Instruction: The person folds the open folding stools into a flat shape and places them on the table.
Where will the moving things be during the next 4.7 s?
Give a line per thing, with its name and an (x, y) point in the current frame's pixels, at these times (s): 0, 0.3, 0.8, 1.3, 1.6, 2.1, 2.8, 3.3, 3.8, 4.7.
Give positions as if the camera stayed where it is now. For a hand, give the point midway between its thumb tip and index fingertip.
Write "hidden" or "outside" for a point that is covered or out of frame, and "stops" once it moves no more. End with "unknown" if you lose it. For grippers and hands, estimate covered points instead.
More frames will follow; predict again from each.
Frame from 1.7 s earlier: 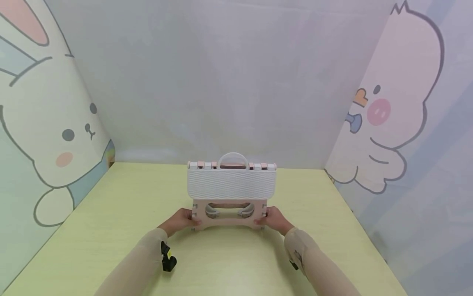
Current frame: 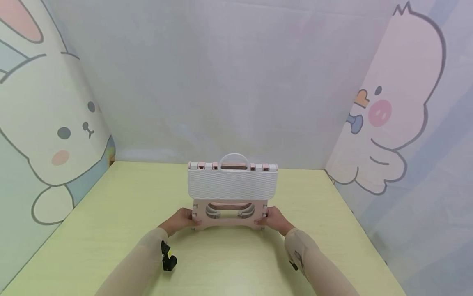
left hand: (201, 225) (200, 225) (200, 226) (200, 225) (200, 224) (200, 225) (191, 221) (193, 214) stops
right hand: (256, 224) (256, 223) (256, 224) (256, 224) (256, 224) (255, 223) (262, 219) (263, 211) stops

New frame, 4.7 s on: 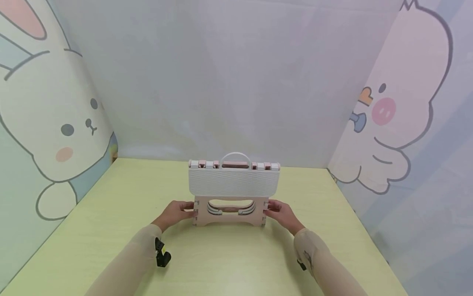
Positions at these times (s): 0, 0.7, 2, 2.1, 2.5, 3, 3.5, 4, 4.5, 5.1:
left hand: (195, 212) (196, 212) (199, 207) (199, 206) (198, 205) (197, 203) (198, 202) stops
right hand: (265, 210) (265, 209) (262, 208) (263, 207) (264, 205) (264, 203) (264, 202) stops

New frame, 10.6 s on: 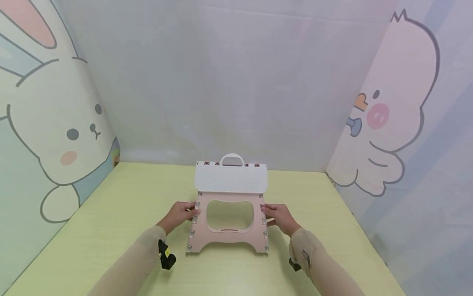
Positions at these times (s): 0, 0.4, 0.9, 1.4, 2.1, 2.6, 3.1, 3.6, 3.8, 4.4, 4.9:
pink and white folding stool: (230, 204) (229, 206) (229, 206) (230, 209) (231, 213) (230, 216) (231, 218) (230, 220) (229, 222) (230, 225) (230, 225)
left hand: (198, 210) (199, 212) (199, 214) (199, 218) (200, 223) (199, 228) (200, 229) (199, 230) (199, 232) stops
right hand: (262, 210) (260, 212) (261, 213) (261, 216) (261, 221) (261, 222) (261, 226) (259, 227) (260, 228) (260, 231) (261, 233)

